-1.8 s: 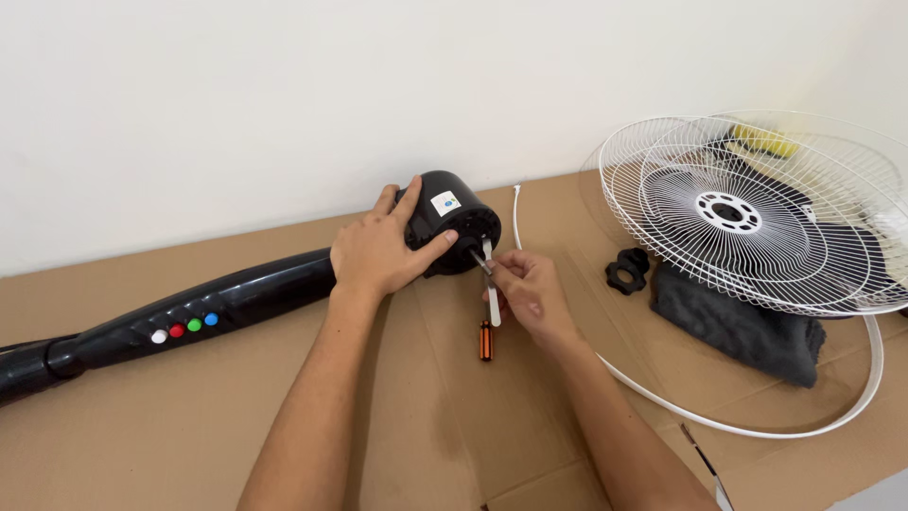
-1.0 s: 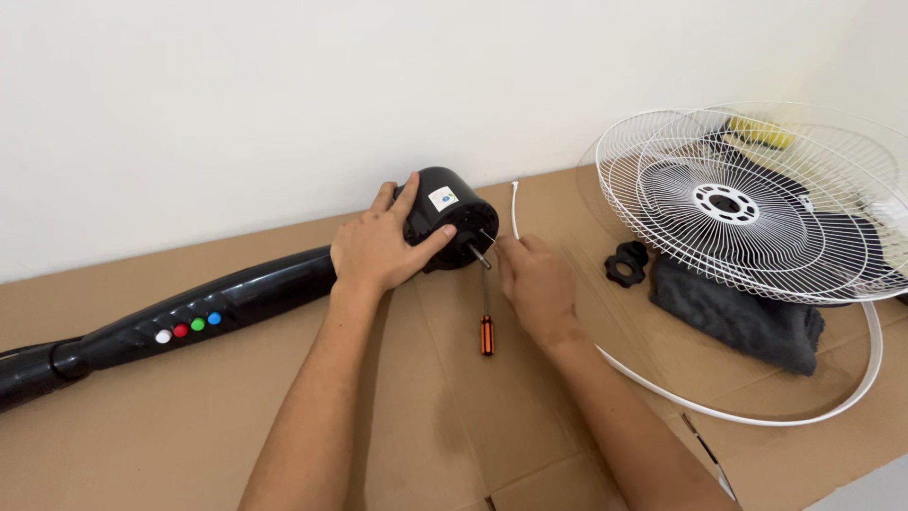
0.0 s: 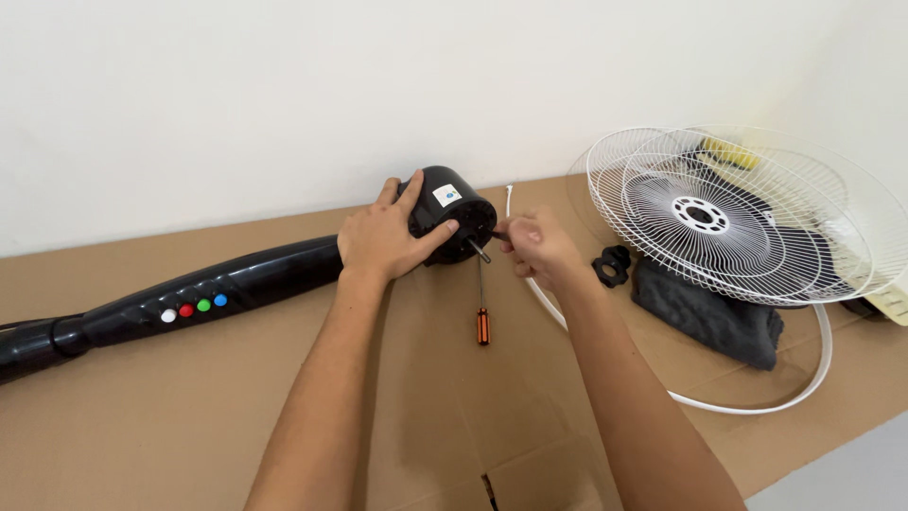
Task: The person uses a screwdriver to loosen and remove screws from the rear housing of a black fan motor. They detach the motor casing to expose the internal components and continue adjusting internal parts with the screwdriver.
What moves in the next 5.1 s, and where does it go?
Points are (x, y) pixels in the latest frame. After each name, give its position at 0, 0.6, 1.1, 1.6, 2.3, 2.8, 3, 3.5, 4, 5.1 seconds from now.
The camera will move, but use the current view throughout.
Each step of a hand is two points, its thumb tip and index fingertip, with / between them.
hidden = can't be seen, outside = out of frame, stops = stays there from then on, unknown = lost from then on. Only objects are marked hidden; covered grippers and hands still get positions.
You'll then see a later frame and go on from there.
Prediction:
black fan motor with stand pole: (289, 268) (290, 267) (291, 266) (289, 267) (288, 271) (283, 260) (284, 256) (279, 252) (280, 256) (268, 267)
flat metal screwdriver tool: (501, 236) (492, 246) (499, 239) (488, 225) (534, 226) (526, 211) (535, 215) (522, 226) hidden (537, 208)
left hand: (455, 230)/(415, 171) (455, 231)/(415, 173) (456, 230)/(417, 172) (453, 232)/(414, 173) (447, 263)/(389, 168) (410, 259)/(386, 155) (409, 256)/(391, 158) (408, 253)/(378, 157) (411, 257)/(375, 156) (412, 260)/(376, 177)
right hand: (521, 237)/(496, 230) (500, 253)/(496, 242) (507, 239)/(503, 235) (483, 231)/(488, 236) (514, 227)/(507, 232) (521, 224)/(506, 227) (531, 198)/(519, 193) (507, 221)/(498, 220) (479, 264)/(474, 261) (531, 225)/(517, 217)

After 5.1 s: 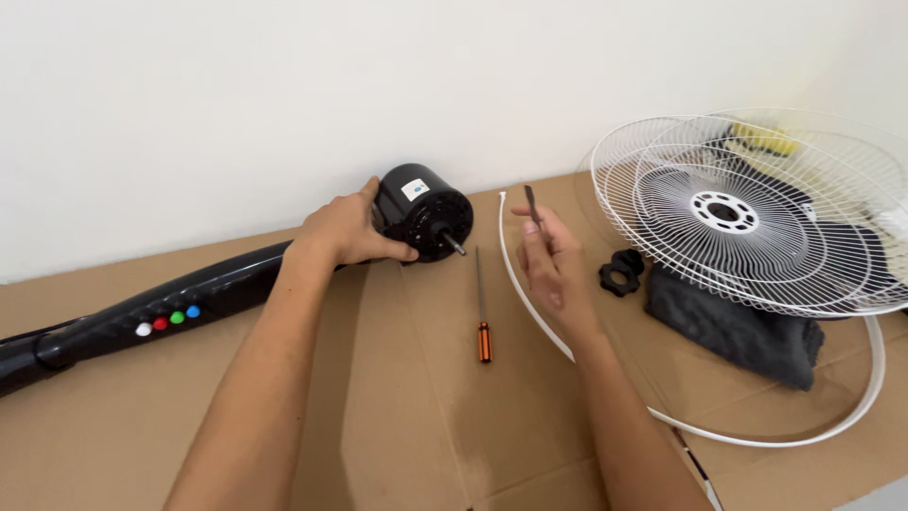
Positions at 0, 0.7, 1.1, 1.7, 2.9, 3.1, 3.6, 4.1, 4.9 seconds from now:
black fan motor with stand pole: (258, 278) (262, 273) (261, 274) (265, 280) (316, 273) (318, 272) (312, 275) stops
flat metal screwdriver tool: (533, 209) (432, 254) (434, 248) (451, 239) (522, 229) stops
left hand: (405, 267)/(368, 180) (411, 266)/(367, 174) (409, 266)/(367, 177) (414, 273)/(369, 172) (405, 278)/(373, 223) (426, 278)/(388, 233) (408, 283)/(398, 242) (412, 290)/(390, 244) (418, 284)/(394, 241)
right hand: (527, 227)/(512, 218) (443, 268)/(438, 277) (438, 265)/(433, 272) (451, 247)/(460, 269) (512, 238)/(516, 261) (507, 235)/(509, 264) stops

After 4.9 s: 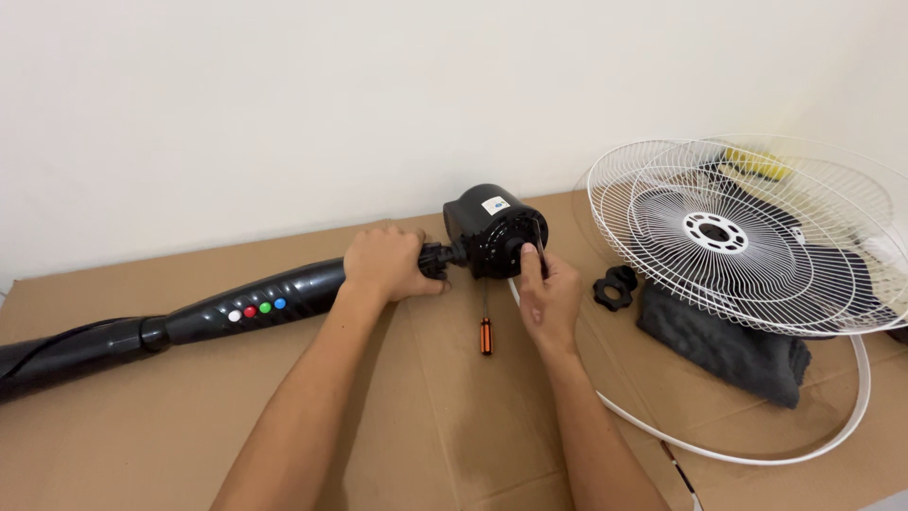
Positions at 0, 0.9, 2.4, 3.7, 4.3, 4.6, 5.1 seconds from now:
flat metal screwdriver tool: (541, 248) (534, 243) (501, 248) (493, 258) (503, 257) (492, 262) (496, 262)
left hand: (440, 293)/(417, 251) (477, 289)/(449, 192) (469, 272)/(439, 195) (475, 276)/(442, 195) stops
right hand: (529, 245)/(527, 279) (525, 246)/(523, 281) (536, 272)/(518, 248) (491, 278)/(492, 287) (512, 277)/(513, 289) (490, 276)/(484, 288) (494, 279)/(490, 291)

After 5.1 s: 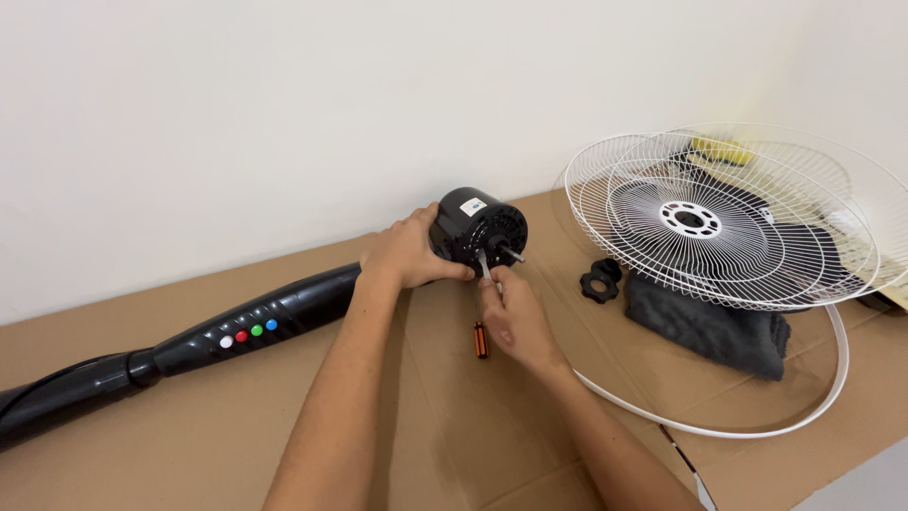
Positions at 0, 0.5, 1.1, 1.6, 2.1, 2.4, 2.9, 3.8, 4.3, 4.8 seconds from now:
right hand: (484, 283)/(481, 295) (519, 283)/(504, 258) (487, 285)/(477, 287) (486, 285)/(477, 289) (519, 285)/(511, 265) (486, 283)/(478, 288) (481, 280)/(471, 286) (483, 283)/(476, 294) (480, 282)/(470, 287) (507, 283)/(507, 275)

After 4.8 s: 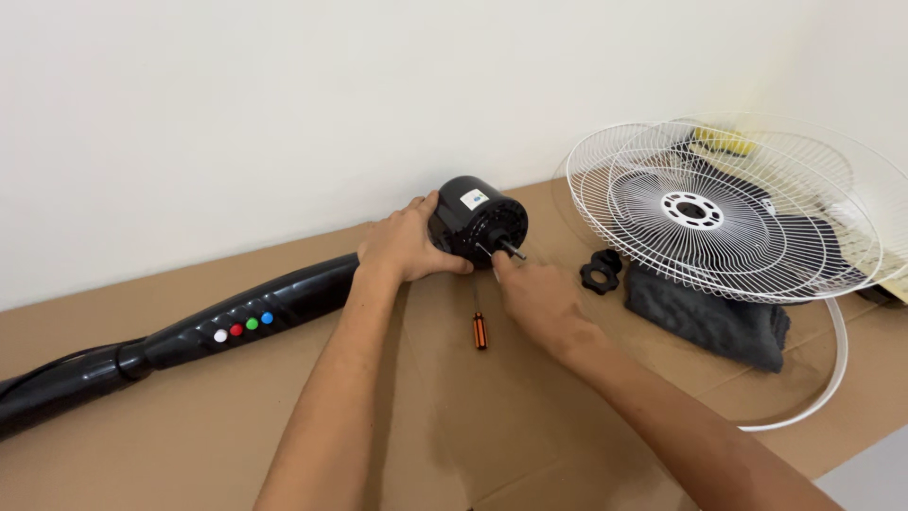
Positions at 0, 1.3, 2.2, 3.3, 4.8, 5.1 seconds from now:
flat metal screwdriver tool: (487, 253) (496, 255) (488, 253) (486, 258) (545, 239) (537, 253)
left hand: (464, 280)/(429, 195) (464, 282)/(431, 193) (467, 281)/(430, 191) (465, 282)/(429, 192) (439, 268)/(424, 192) (441, 272)/(420, 193)
right hand: (508, 277)/(508, 269) (507, 274)/(507, 263) (507, 281)/(501, 260) (487, 267)/(478, 274) (552, 254)/(538, 265) (541, 264)/(539, 269)

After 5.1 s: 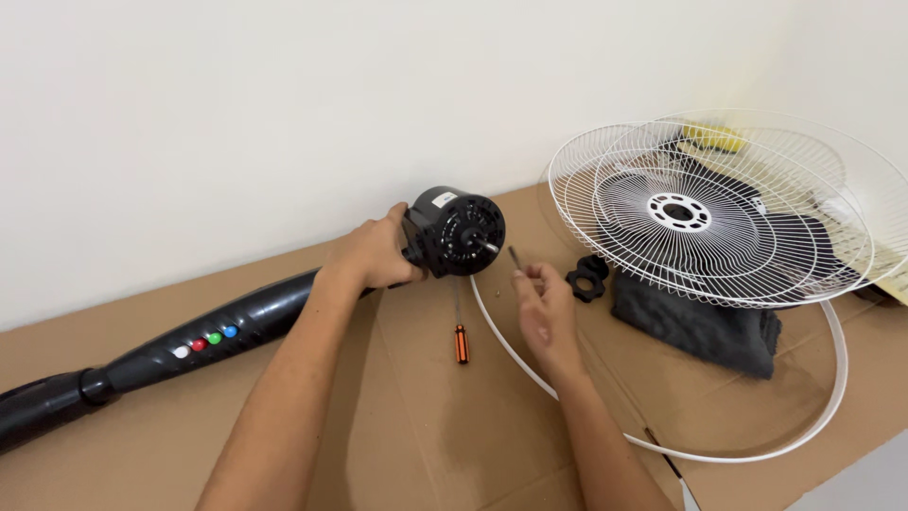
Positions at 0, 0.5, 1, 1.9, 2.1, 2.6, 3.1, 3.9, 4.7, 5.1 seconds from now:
flat metal screwdriver tool: (516, 261) (464, 274) (459, 273) (460, 268) (461, 269) (459, 263) (463, 261) (458, 269) (466, 266) (457, 269)
right hand: (520, 273)/(520, 277) (465, 287)/(460, 292) (458, 284)/(449, 292) (458, 280)/(447, 285) (456, 281)/(446, 278) (467, 302)/(461, 287) (492, 287)/(481, 268) (457, 281)/(444, 292) (479, 283)/(485, 284) (467, 289)/(459, 298)

